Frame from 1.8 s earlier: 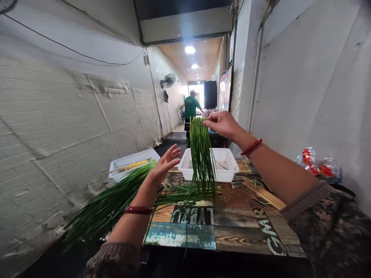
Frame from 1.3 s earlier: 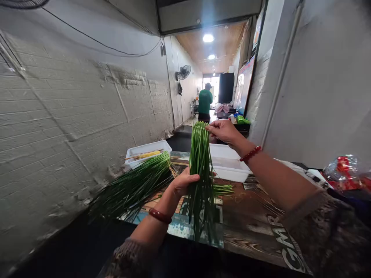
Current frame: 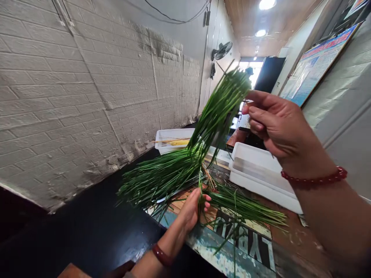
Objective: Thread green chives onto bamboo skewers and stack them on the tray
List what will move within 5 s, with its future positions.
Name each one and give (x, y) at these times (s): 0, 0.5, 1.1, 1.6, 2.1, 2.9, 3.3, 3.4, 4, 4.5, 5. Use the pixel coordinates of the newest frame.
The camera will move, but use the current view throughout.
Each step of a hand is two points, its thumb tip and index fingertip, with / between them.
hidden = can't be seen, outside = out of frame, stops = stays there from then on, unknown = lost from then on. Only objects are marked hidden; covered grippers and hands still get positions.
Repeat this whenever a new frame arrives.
skewer of green chives: (216, 112) (170, 162) (171, 164) (171, 164) (171, 164) hidden hidden hidden hidden hidden hidden
bunch of loose green chives: (243, 207) (243, 207) (243, 207) (243, 207) (243, 207) (224, 191) (220, 188) (219, 187) (230, 207) (252, 231) (234, 218)
stray green chive stalks: (201, 197) (209, 201) (210, 200) (236, 198) (309, 202) hidden hidden hidden hidden hidden hidden
left hand: (202, 187)/(205, 189) (217, 195)/(217, 193) (216, 203)/(219, 202) (245, 204)/(246, 202) (238, 187)/(244, 182) (267, 231)/(272, 203) (252, 210)/(262, 198) (248, 207)/(258, 196) (268, 222)/(269, 216) (267, 238)/(267, 229) (206, 203)/(205, 196)
right hand: (246, 109)/(244, 97) (195, 141)/(195, 140) (215, 158)/(209, 157) (263, 185)/(251, 179) (349, 207)/(332, 204) (289, 240)/(282, 241) (270, 220)/(269, 202) (269, 218)/(270, 210) (309, 249)/(301, 229) (303, 231)/(293, 220) (255, 203)/(257, 209)

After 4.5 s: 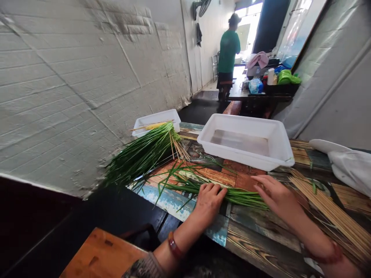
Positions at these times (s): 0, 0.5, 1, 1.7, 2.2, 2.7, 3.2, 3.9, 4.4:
bunch of loose green chives: (223, 193) (210, 185) (205, 183) (200, 161) (218, 165) (213, 164) stops
bamboo skewer: hidden hidden hidden hidden hidden hidden (307, 202) (295, 224) (295, 216)
left hand: (227, 197)/(230, 190) (175, 177)/(176, 171) (170, 174)/(171, 175) (173, 172)/(173, 174) (215, 166)/(216, 166) (221, 192)/(223, 191) (229, 184)/(234, 182) (237, 183)/(241, 183) (247, 176)/(247, 178)
right hand: (258, 188)/(252, 180) (226, 171)/(226, 175) (240, 196)/(235, 184) (227, 172)/(227, 167) (243, 177)/(238, 167) (302, 208)/(303, 212) (299, 188)/(292, 184) (277, 181)/(271, 179) (279, 182)/(273, 183)

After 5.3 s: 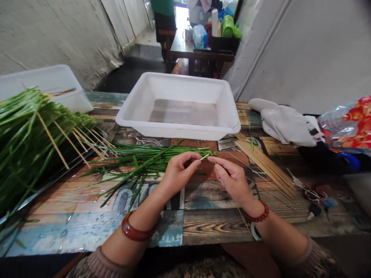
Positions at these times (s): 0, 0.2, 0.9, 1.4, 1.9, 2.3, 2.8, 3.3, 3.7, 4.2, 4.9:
bamboo skewer: (232, 197) (229, 196) (232, 198) (230, 198) (230, 198) (229, 197) (231, 198) (231, 197) (227, 212) (230, 212) (230, 200)
green chive stalk: (202, 159) (200, 158) (201, 159) (201, 159) (202, 159) (203, 158) (202, 160) (200, 164) (190, 182) (193, 180) (202, 166)
left hand: (200, 162)/(202, 162) (198, 161)/(200, 162) (200, 162)/(201, 161) (200, 162)/(201, 162) (200, 163)/(201, 163) (199, 163)/(201, 164) (199, 166)/(201, 169) (185, 154)/(190, 152) (184, 157)/(189, 156) (189, 160)/(189, 165) (195, 160)/(199, 163)
right hand: (214, 166)/(206, 159) (210, 168)/(202, 162) (207, 169)/(198, 162) (207, 169)/(197, 164) (207, 169)/(197, 164) (207, 168)/(197, 163) (207, 167)/(202, 172) (207, 167)/(204, 160) (201, 186)/(197, 184) (199, 184)/(196, 181) (206, 169)/(202, 165)

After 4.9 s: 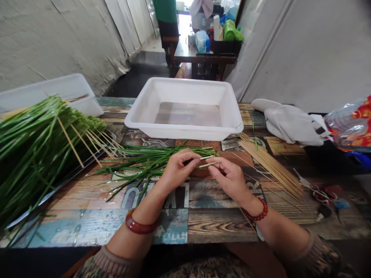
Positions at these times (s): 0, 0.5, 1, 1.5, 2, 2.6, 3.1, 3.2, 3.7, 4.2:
bamboo skewer: (235, 199) (235, 199) (235, 201) (236, 198) (235, 198) (235, 199) (234, 200) (234, 199) (237, 207) (236, 201)
left hand: (199, 160)/(203, 162) (201, 161)/(206, 162) (204, 162)/(206, 162) (204, 160)/(205, 160) (204, 161)/(206, 161) (205, 162)/(207, 165) (204, 167)/(207, 167) (205, 169)/(207, 172) (195, 156)/(200, 155) (190, 156)/(193, 158)

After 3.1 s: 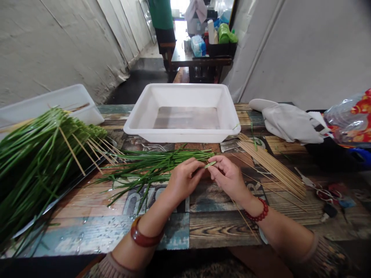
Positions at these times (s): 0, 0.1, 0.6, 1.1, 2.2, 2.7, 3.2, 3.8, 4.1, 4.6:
bamboo skewer: (234, 202) (235, 202) (238, 210) (237, 203) (234, 201) stops
green chive stalk: (209, 164) (208, 167) (201, 168) (200, 167) hidden hidden hidden hidden hidden hidden
green chive stalk: hidden hidden hidden hidden (205, 159) (206, 160) (206, 161) (208, 166) (207, 163) (209, 166)
left hand: (204, 170)/(207, 170) (205, 172)/(207, 175) (195, 160)/(199, 158) (190, 159)/(192, 161) (201, 161)/(200, 164) (203, 164)/(204, 165) (203, 164)/(205, 167) (205, 167)/(207, 171) (204, 167)/(205, 174) (206, 169)/(206, 179)

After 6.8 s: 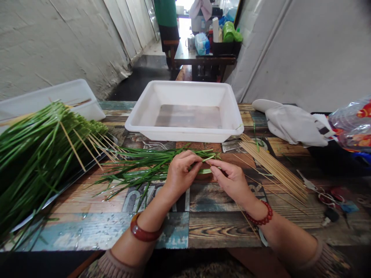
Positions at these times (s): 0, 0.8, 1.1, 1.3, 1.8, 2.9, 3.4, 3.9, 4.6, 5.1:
bamboo skewer: (234, 201) (235, 201) (235, 201) (235, 201) (235, 201) (231, 203) (230, 201) (235, 211) (231, 212) (232, 194)
green chive stalk: (207, 159) (207, 159) (207, 159) (207, 159) (208, 158) (210, 162) (208, 167) (202, 176) hidden hidden
green chive stalk: hidden hidden hidden hidden hidden hidden hidden hidden (201, 155) (209, 149)
left hand: (201, 162)/(204, 164) (202, 162)/(202, 165) (202, 162)/(203, 166) (202, 162)/(203, 166) (202, 162)/(205, 166) (205, 165)/(206, 168) (204, 169)/(204, 171) (197, 160)/(202, 157) (197, 158)/(196, 159) (205, 153)/(205, 153)
right hand: (212, 168)/(205, 162) (211, 168)/(205, 161) (211, 168)/(205, 162) (212, 168)/(205, 162) (212, 168)/(205, 161) (212, 165)/(212, 160) (210, 166)/(210, 165) (209, 178)/(211, 176) (212, 168)/(207, 161) (211, 159)/(205, 154)

